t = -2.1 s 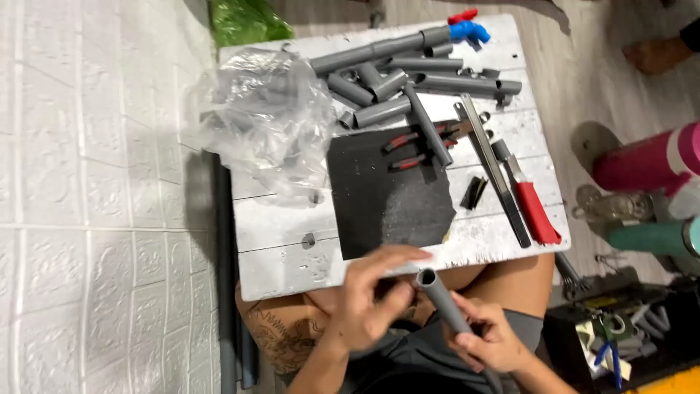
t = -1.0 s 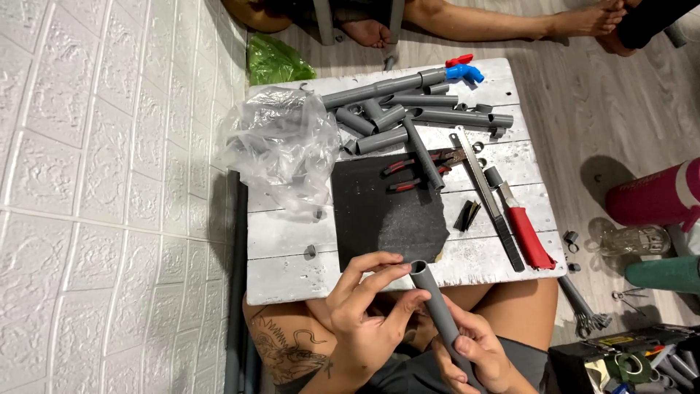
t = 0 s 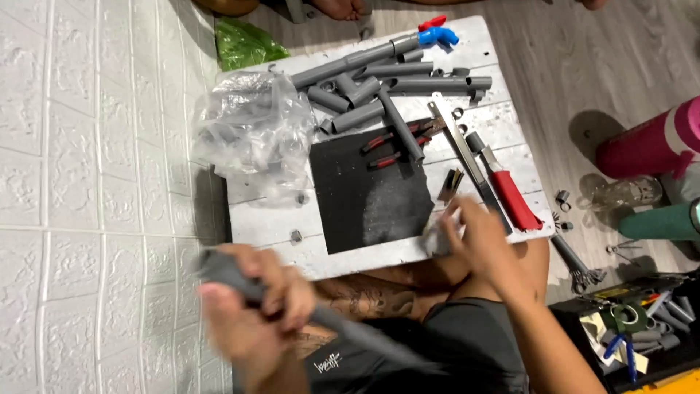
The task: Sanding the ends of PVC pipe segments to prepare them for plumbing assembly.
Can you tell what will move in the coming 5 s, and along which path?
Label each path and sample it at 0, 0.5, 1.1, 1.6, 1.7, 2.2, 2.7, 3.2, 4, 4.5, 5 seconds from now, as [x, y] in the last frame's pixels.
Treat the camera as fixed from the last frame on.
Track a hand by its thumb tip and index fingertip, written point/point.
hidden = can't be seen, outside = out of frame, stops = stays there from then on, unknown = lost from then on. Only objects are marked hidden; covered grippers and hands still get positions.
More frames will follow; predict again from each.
long grey PVC pipe: [323, 317] [344, 307] [376, 289] [372, 285] [371, 289] [366, 286] [362, 288] [362, 289] [372, 256] [372, 272] [372, 275]
small folded piece of sandpaper: [451, 185] [451, 179] [438, 220] [405, 220] [400, 221] [427, 216] [405, 217] [393, 225] [381, 223] [385, 227] [403, 226]
left hand: [215, 283]/[255, 274] [362, 231]/[385, 230] [405, 237]/[405, 221] [403, 236]/[403, 227] [403, 237]/[405, 232] [399, 237]/[402, 221] [388, 233]/[398, 223] [387, 235]/[401, 229] [390, 234]/[388, 250] [396, 238]/[390, 256] [393, 239]/[401, 239]
right hand: [446, 219]/[450, 218] [448, 187]/[452, 162] [441, 230]/[431, 210] [420, 238]/[403, 220] [419, 236]/[401, 219] [451, 243]/[436, 211] [426, 235]/[412, 210] [423, 233]/[399, 214] [400, 240]/[380, 220] [408, 242]/[382, 222] [418, 239]/[394, 221]

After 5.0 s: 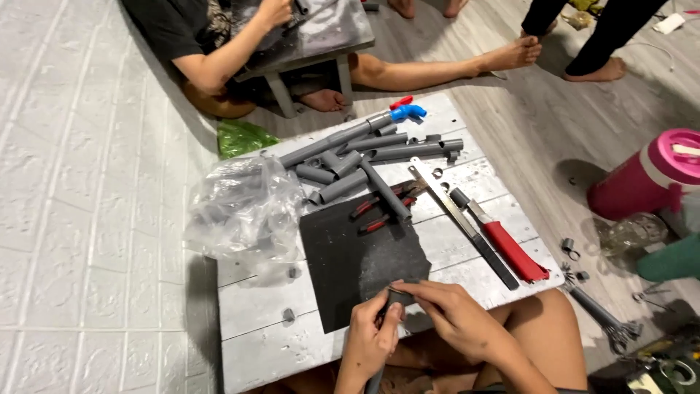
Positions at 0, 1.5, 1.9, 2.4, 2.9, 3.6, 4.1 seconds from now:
long grey PVC pipe: [381, 350] [381, 365] [381, 364] [379, 366] [380, 368] hidden hidden
small folded piece of sandpaper: [400, 293] [412, 296] [410, 287] [425, 275] [403, 295] [413, 298] [403, 298]
left hand: [397, 308]/[406, 307] [407, 309]/[408, 282] [408, 308]/[410, 294] [406, 309]/[407, 284] [405, 311]/[409, 293] unknown
right hand: [422, 305]/[395, 288] [440, 312]/[411, 291] [438, 306]/[409, 275] [450, 302]/[421, 274] [439, 312]/[410, 286] [430, 301]/[409, 288] [421, 311]/[403, 295]

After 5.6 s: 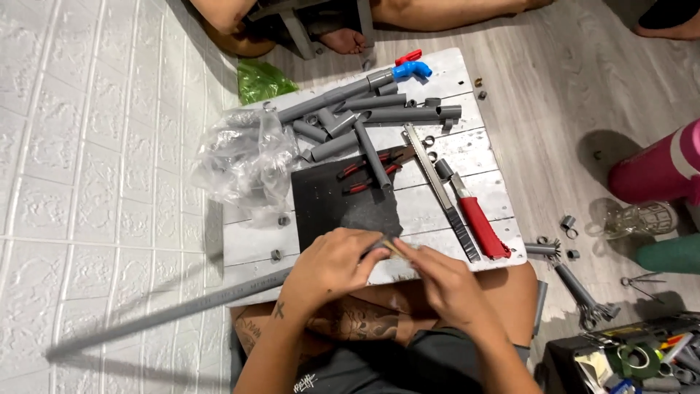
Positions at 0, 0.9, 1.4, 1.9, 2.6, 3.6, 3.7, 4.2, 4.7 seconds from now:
long grey PVC pipe: [219, 299] [270, 266] [263, 267] [265, 272] [271, 270] stops
small folded piece of sandpaper: [393, 247] [394, 222] [382, 219] [391, 222] [399, 235] [388, 227] [394, 234] stops
left hand: [381, 249]/[373, 249] [390, 232]/[385, 216] [384, 228]/[381, 221] [380, 238]/[381, 227] [386, 244]/[384, 234] [381, 244]/[377, 230] stops
right hand: [416, 265]/[396, 235] [404, 230]/[397, 216] [397, 238]/[383, 219] [408, 254]/[391, 225] [402, 255]/[399, 232] [397, 257]/[392, 230] stops

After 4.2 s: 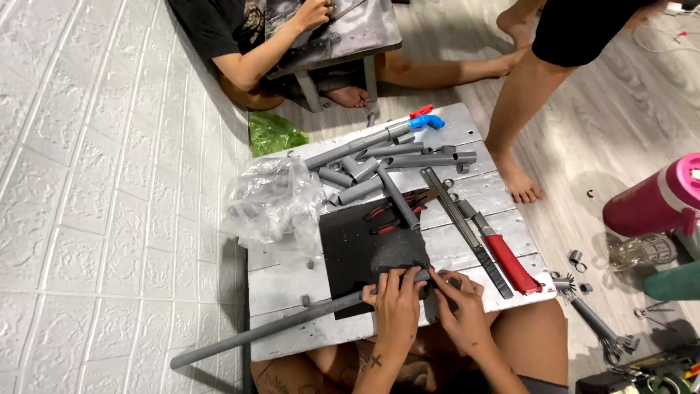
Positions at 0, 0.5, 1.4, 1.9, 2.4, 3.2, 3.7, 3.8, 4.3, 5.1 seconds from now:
long grey PVC pipe: [302, 317] [303, 316] [306, 310] [308, 307] [318, 316] [385, 392] [394, 356] [393, 361] [381, 370] [372, 372]
small folded piece of sandpaper: [431, 273] [431, 273] [434, 269] [441, 274] [446, 278] [420, 321] [414, 300] [410, 299] [407, 293] [454, 237]
left hand: [421, 280]/[416, 268] [420, 281]/[417, 268] [423, 292]/[423, 269] [255, 36]/[238, 18] [421, 306]/[414, 285] [413, 374]/[421, 364] [407, 335]/[412, 316] [408, 329]/[414, 323] [401, 312]/[405, 318] [373, 282]/[392, 283]

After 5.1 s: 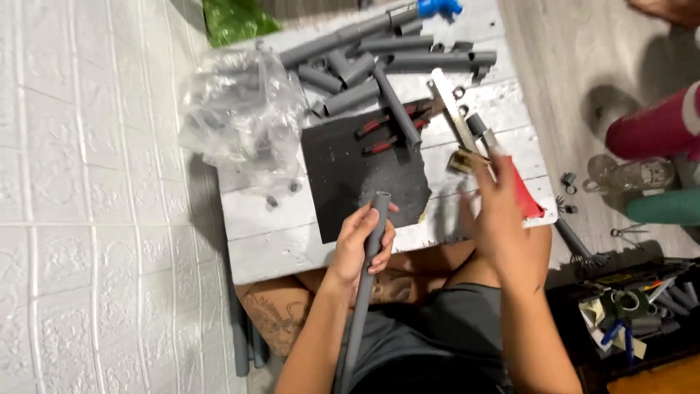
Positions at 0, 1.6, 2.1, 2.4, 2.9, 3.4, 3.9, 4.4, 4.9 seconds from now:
long grey PVC pipe: [362, 295] [588, 0] [557, 52] [542, 77] [521, 111] [512, 105] [496, 104] [488, 114] [494, 128]
small folded piece of sandpaper: [465, 162] hidden hidden hidden [462, 115] stops
right hand: [473, 197]/[477, 164] [427, 147]/[425, 168] unknown

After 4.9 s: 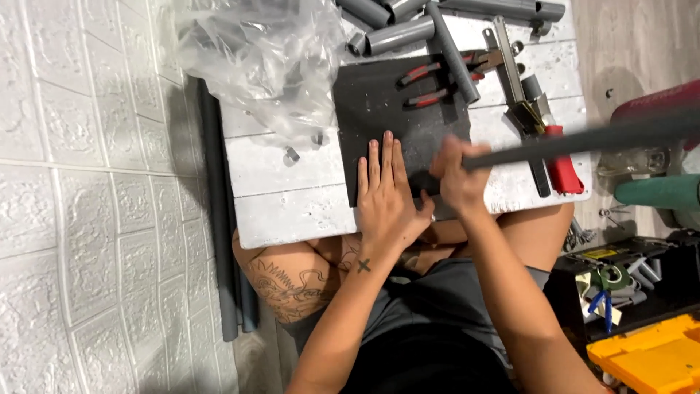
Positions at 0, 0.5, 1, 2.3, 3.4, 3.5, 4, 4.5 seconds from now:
long grey PVC pipe: [574, 144] [574, 154] [643, 49] [574, 123] [542, 64] [549, 61] [536, 62] [571, 75]
left hand: [422, 195]/[396, 139] [422, 197]/[398, 142] [427, 205]/[399, 156] [406, 186]/[398, 153] [422, 187]/[397, 133] stops
right hand: [457, 134]/[447, 171] [453, 141]/[442, 185] [454, 147]/[448, 179] [448, 145]/[437, 174] [451, 119]/[434, 160] [464, 113]/[444, 155] [453, 116]/[435, 152] [454, 124]/[442, 166]

